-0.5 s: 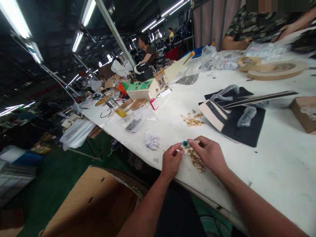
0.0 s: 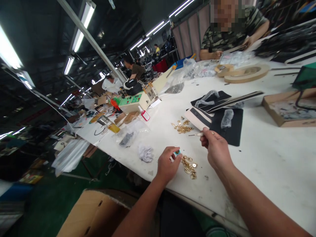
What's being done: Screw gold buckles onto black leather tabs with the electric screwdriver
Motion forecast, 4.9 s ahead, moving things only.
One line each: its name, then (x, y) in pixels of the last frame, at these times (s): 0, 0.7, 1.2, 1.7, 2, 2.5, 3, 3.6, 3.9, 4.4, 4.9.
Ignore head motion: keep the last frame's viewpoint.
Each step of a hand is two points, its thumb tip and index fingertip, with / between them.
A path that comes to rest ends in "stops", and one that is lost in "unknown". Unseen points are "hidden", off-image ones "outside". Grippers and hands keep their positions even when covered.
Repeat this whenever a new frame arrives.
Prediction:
small metal pick tool: (197, 134) (201, 130) (190, 138) (183, 150) (183, 147) (179, 145) (177, 150) (177, 150) (177, 151) (179, 150) (193, 135)
small gold buckle: hidden hidden (172, 136) (166, 155) (167, 154) (166, 155) (168, 156) (168, 156) (168, 156) (171, 156) hidden
left hand: (180, 155)/(180, 148) (185, 130)/(187, 130) (173, 136)/(172, 136) (168, 150)/(165, 152) (169, 152)/(166, 152) (167, 154)/(166, 151) (168, 155)/(167, 153) (168, 155)/(168, 153) (168, 155)/(169, 153) (171, 155)/(170, 153) (175, 139)/(176, 136)
right hand: (203, 128)/(201, 134) (206, 123)/(204, 128) (189, 133)/(189, 138) (181, 150)/(181, 150) (179, 146)/(181, 146) (178, 145)/(180, 143) (174, 149)/(177, 148) (174, 150)/(176, 149) (174, 150)/(176, 150) (177, 145)/(182, 153) (196, 130)/(197, 136)

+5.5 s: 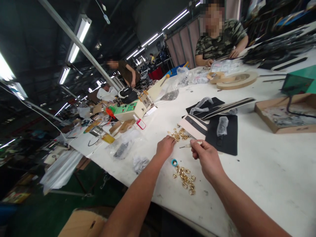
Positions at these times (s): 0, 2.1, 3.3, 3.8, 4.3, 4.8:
small metal pick tool: (190, 145) hidden (180, 161) (184, 154) (172, 161) (160, 185)
crumpled white cloth: (141, 165) (141, 165) (141, 165) (146, 169) (146, 168) (137, 159)
left hand: (175, 142)/(177, 143) (160, 179)/(165, 184) (168, 182)/(173, 181) (148, 171)/(143, 164) (142, 169)/(142, 167) (134, 168)/(135, 167)

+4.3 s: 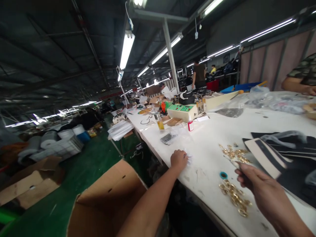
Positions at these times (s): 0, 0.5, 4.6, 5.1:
small metal pick tool: (234, 164) (227, 170) (194, 149) (194, 149)
crumpled white cloth: (187, 159) (185, 148) (182, 149) (182, 149)
black leather panel with striped beige back: (302, 184) (302, 184) (314, 176) (275, 205)
left hand: (188, 157)/(187, 156) (188, 151)/(188, 151) unknown
right hand: (242, 167)/(237, 166) (229, 178)/(228, 174) outside unknown

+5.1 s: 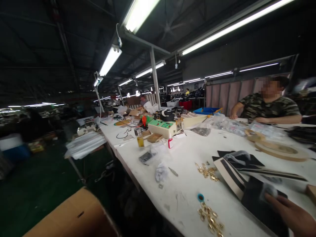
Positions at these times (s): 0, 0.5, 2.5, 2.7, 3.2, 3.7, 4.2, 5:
black leather panel with striped beige back: (252, 231) outside hidden outside outside outside outside outside
small gold buckle: hidden hidden (232, 234) outside outside outside outside outside
left hand: (212, 217)/(208, 208) outside unknown

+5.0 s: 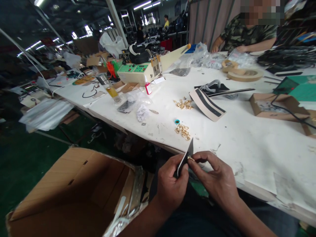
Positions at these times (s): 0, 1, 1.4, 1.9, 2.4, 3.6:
black leather panel with striped beige back: (186, 161) (204, 183) (239, 194) (255, 203) (263, 202) (244, 181)
left hand: (186, 166)/(191, 158) (195, 159)/(199, 152) (240, 158)/(227, 140) (254, 168)/(247, 152) (245, 164)/(246, 152) (247, 162)/(252, 159)
right hand: (192, 160)/(194, 162) (209, 161)/(200, 156) (250, 164)/(237, 162) (263, 170)/(258, 178) (254, 165)/(258, 170) outside

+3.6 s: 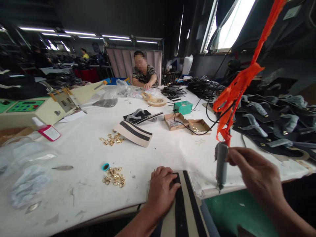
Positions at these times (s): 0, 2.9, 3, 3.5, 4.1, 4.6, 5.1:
black leather panel with striped beige back: (182, 207) (191, 215) (191, 212) (194, 217) stops
right hand: (227, 151)/(225, 152) (236, 177)/(236, 180) (210, 193)/(213, 195) (180, 181)/(182, 185) stops

